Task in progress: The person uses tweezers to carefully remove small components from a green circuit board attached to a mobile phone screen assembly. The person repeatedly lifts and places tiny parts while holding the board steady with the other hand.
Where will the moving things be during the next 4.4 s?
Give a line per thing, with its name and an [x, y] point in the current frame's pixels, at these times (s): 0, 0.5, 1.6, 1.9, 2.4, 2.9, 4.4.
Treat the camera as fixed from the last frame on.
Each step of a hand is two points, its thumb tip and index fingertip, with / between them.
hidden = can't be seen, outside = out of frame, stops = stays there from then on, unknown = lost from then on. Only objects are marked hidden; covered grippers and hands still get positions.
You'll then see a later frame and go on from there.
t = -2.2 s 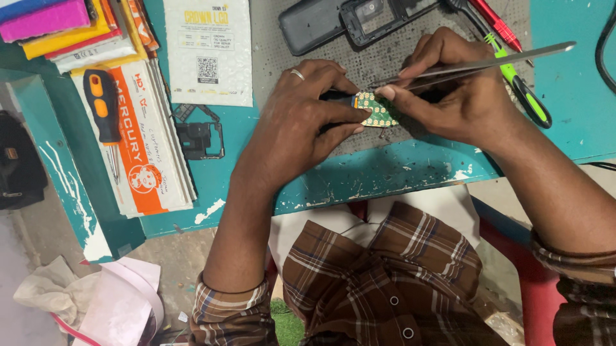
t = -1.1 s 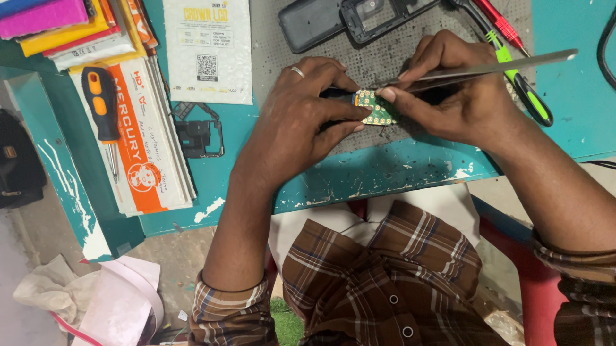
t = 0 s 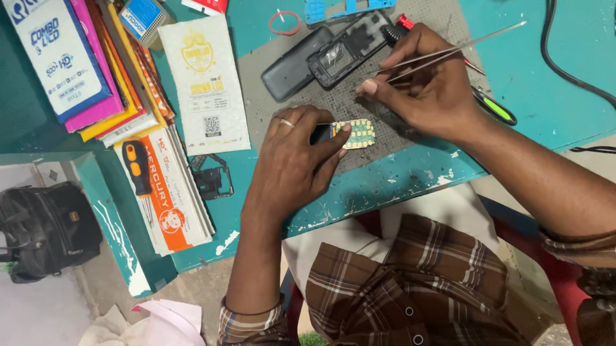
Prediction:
long metal tweezers: [445, 52] [447, 46] [415, 66] [405, 86] [413, 79] stops
left hand: [341, 154]/[348, 132] [338, 143]/[318, 140] [340, 152]/[338, 132] [341, 154]/[337, 132] [341, 151]/[320, 117] [342, 149]/[319, 113] [343, 151]/[314, 103]
right hand: [371, 86]/[390, 67] [383, 77]/[396, 61] [364, 109]/[359, 98] [359, 121]/[357, 111] [362, 118]/[360, 108] stops

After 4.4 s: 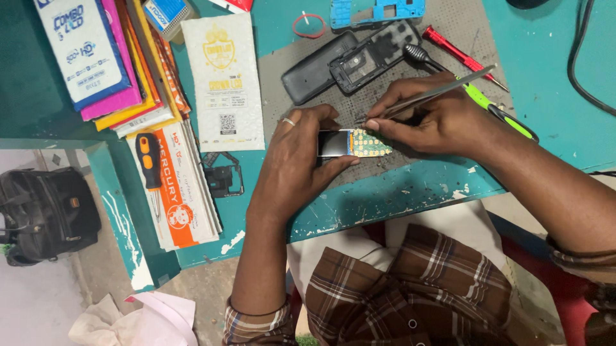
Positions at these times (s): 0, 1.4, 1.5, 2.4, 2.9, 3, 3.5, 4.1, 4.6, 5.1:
left hand: [356, 162]/[332, 113] [359, 162]/[334, 109] [359, 161]/[334, 109] [360, 162]/[334, 108] [361, 161]/[336, 108] [360, 161]/[336, 106] [361, 155]/[342, 100] stops
right hand: [374, 130]/[377, 119] [378, 131]/[381, 120] [379, 130]/[381, 119] [378, 130]/[381, 121] [379, 132]/[384, 122] [379, 132]/[383, 122] [390, 123]/[390, 113] [391, 121]/[391, 108] [390, 123]/[387, 111] [389, 125]/[389, 114]

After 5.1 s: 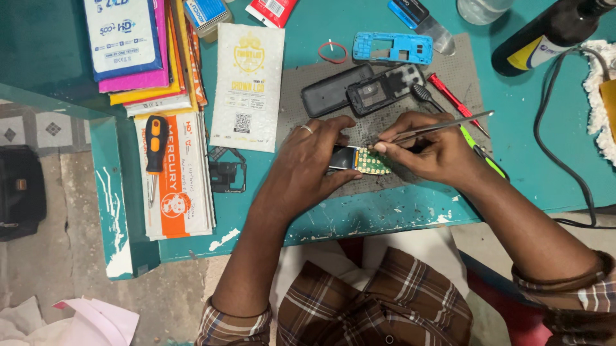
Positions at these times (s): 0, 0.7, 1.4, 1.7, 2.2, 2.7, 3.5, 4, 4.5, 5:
long metal tweezers: [431, 129] [430, 130] [431, 127] [448, 115] [449, 105] [435, 126] [430, 128] stops
left hand: [356, 178]/[348, 122] [358, 179]/[348, 121] [359, 179]/[349, 122] [359, 180]/[350, 130] [356, 179]/[352, 158] [357, 180]/[352, 163] stops
right hand: [383, 152]/[384, 141] [384, 153]/[384, 142] [384, 152]/[386, 142] [391, 137]/[391, 125] [397, 128]/[396, 113] [385, 147]/[391, 139] [380, 151]/[386, 141] stops

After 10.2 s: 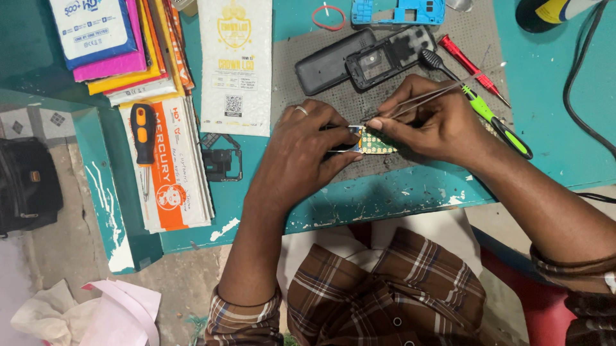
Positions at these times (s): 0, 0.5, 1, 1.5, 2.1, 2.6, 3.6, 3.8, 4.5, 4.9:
long metal tweezers: [436, 93] [437, 93] [437, 91] [437, 92] [454, 104] [464, 76] [451, 107] [447, 112] [442, 111] [442, 109]
left hand: [360, 163]/[353, 141] [359, 163]/[352, 141] [359, 163]/[352, 140] [360, 163]/[351, 141] [359, 164]/[353, 141] [361, 158]/[352, 124] [358, 158]/[347, 129] stops
right hand: [382, 129]/[390, 113] [381, 128]/[388, 112] [381, 128]/[388, 111] [380, 128]/[388, 112] [390, 131]/[398, 118] [411, 102]/[409, 79] [394, 132]/[397, 122] [390, 137]/[394, 126] stops

